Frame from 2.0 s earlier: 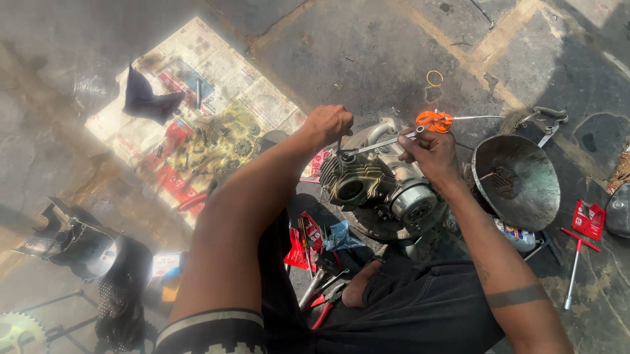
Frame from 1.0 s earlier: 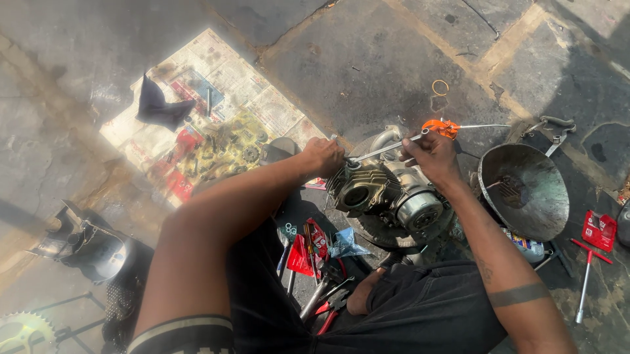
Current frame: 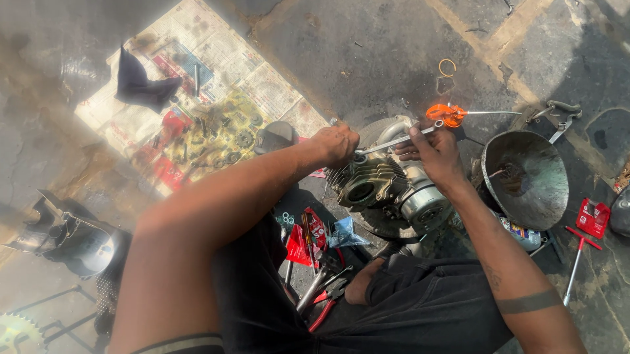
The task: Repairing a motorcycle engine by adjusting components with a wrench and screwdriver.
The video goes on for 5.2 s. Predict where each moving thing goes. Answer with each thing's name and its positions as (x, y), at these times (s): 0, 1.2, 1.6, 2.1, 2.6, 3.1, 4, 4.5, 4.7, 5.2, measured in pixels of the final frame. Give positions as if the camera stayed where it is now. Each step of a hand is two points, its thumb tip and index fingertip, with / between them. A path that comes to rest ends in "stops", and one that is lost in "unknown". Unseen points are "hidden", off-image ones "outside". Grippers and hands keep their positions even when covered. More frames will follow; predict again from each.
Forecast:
silver ring wrench: (399, 140) (402, 136) (432, 126) (498, 125) (500, 130) (492, 131) (385, 143) (378, 130) (378, 134) (382, 140)
left hand: (353, 151)/(348, 148) (351, 149)/(347, 144) (371, 136)/(388, 123) (358, 158)/(354, 151) (360, 148)/(356, 142) (356, 149)/(355, 143) (327, 130)/(325, 130) (337, 145)/(336, 142) (335, 145)/(335, 144) (333, 147)/(328, 142)
right hand: (413, 129)/(408, 133) (405, 130)/(394, 137) (435, 120)/(423, 123) (504, 118)/(486, 122) (503, 124)/(494, 125) (494, 126)/(487, 126) (387, 138)/(379, 145) (381, 125)/(385, 119) (381, 129)/(389, 123) (385, 137)/(398, 131)

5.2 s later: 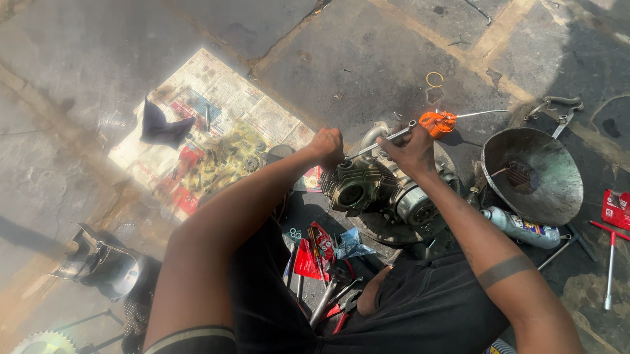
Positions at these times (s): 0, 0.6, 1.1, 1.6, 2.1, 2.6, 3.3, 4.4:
left hand: (338, 156)/(334, 152) (339, 168)/(333, 161) (347, 151)/(342, 142) (349, 162)/(340, 155) (350, 162)/(339, 152) (361, 173)/(339, 153) (343, 183)/(330, 176) (345, 148)/(333, 119)
right hand: (382, 140)/(395, 133) (381, 140)/(394, 134) (384, 137)/(389, 133) (384, 139)/(390, 134) (383, 138)/(389, 135) (387, 132)/(393, 129) (399, 121)/(394, 128) (398, 124)/(395, 131)

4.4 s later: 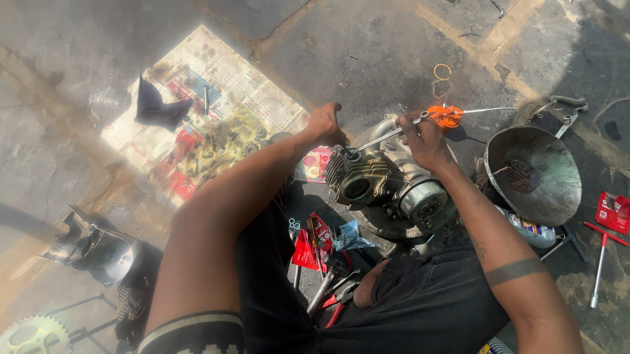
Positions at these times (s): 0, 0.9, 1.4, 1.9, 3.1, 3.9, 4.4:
silver ring wrench: (389, 135) (389, 133) (390, 133) (391, 130) (438, 120) (445, 124) (435, 125)
left hand: (345, 141)/(335, 111) (348, 149)/(340, 141) (346, 152)/(339, 143) (348, 137)/(341, 133) (348, 153)/(343, 143) (360, 155)/(353, 139) (357, 150)/(352, 135)
right hand: (402, 118)/(398, 126) (386, 129)/(382, 136) (380, 131)/(376, 138) (386, 126)/(379, 134) (434, 113)/(423, 118) (440, 118)/(430, 122) (430, 118)/(421, 121)

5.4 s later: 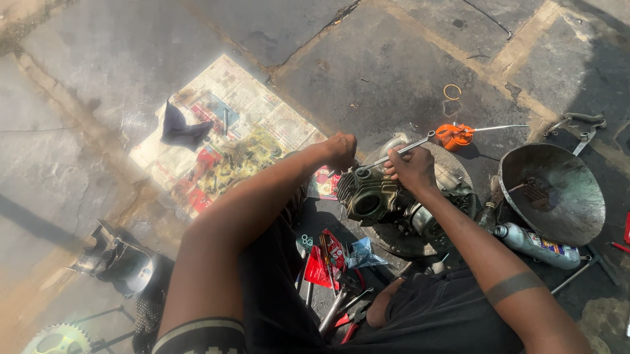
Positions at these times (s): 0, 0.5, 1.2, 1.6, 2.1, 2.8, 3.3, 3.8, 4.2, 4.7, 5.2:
silver ring wrench: (397, 152) (395, 153) (392, 153) (391, 154) (396, 152) (395, 153) (395, 155) (396, 153) (434, 135) (440, 141) (440, 140)
left hand: (354, 163)/(345, 166) (353, 167)/(347, 169) (342, 180)/(338, 173) (343, 183)/(338, 174) (351, 177)/(348, 172) (370, 182)/(355, 173) (354, 193)/(346, 180) (350, 156)/(349, 146) (361, 172)/(352, 162) (367, 183)/(361, 180) (368, 176)/(362, 168)
right hand: (391, 151)/(390, 153) (387, 153)/(390, 155) (386, 153)/(389, 155) (384, 153)/(387, 157) (386, 154)/(391, 159) (386, 155)/(392, 163) (387, 157)/(393, 165) (391, 149)/(385, 154) (430, 131)/(424, 133) (434, 137)/(427, 142) (436, 137)/(428, 143)

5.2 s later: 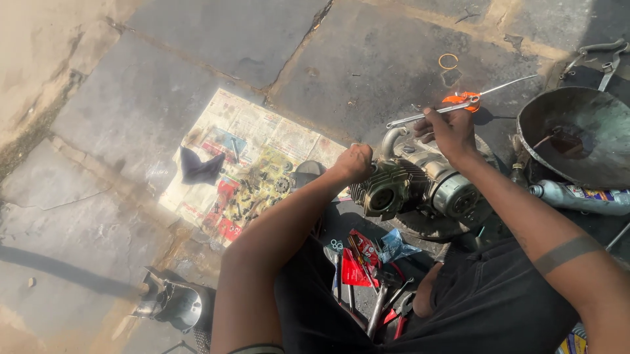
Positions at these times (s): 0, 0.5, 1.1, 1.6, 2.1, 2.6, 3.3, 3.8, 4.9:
silver ring wrench: (433, 112) (432, 115) (432, 117) (392, 143) (390, 140) (387, 140) stops
left hand: (372, 165)/(366, 158) (372, 160)/(367, 158) (372, 162)/(368, 157) (345, 160)/(341, 148) (338, 155)/(337, 147) (354, 166)/(345, 164) (355, 178)/(347, 165) (357, 190)/(343, 171) (351, 173)/(352, 170)
right hand: (428, 110)/(422, 118) (428, 111)/(424, 115) (426, 114)/(421, 116) (390, 141)/(386, 148) (385, 141)/(390, 139) (382, 142)/(390, 137) (382, 143)/(389, 141) (382, 144)/(388, 144) (382, 143)/(385, 144)

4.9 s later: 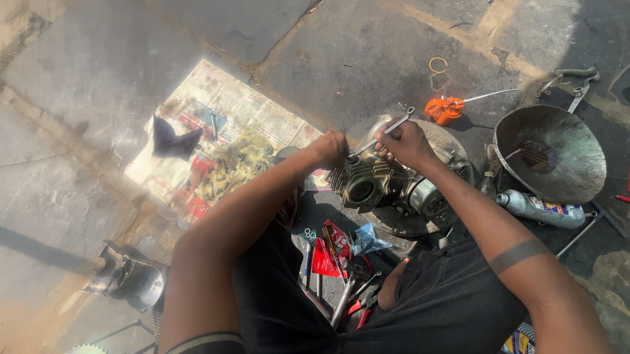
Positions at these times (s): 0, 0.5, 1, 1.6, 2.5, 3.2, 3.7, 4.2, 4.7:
silver ring wrench: (382, 135) (403, 117) (412, 117) (411, 118) (379, 134) (378, 133) (379, 132) (380, 133) (384, 132)
left hand: (343, 162)/(344, 159) (350, 150)/(349, 148) (355, 154)/(349, 150) (355, 150)/(352, 147) (331, 155)/(326, 149) (341, 160)/(335, 153) (345, 162)/(336, 147) (344, 156)/(332, 149) (351, 151)/(343, 145)
right hand: (379, 135)/(381, 136) (405, 112)/(400, 115) (413, 112)/(411, 113) (412, 113)/(409, 115) (379, 133)/(375, 138) (375, 132)/(382, 127) (375, 132)/(382, 129) (377, 133)/(383, 132) (380, 131)/(385, 131)

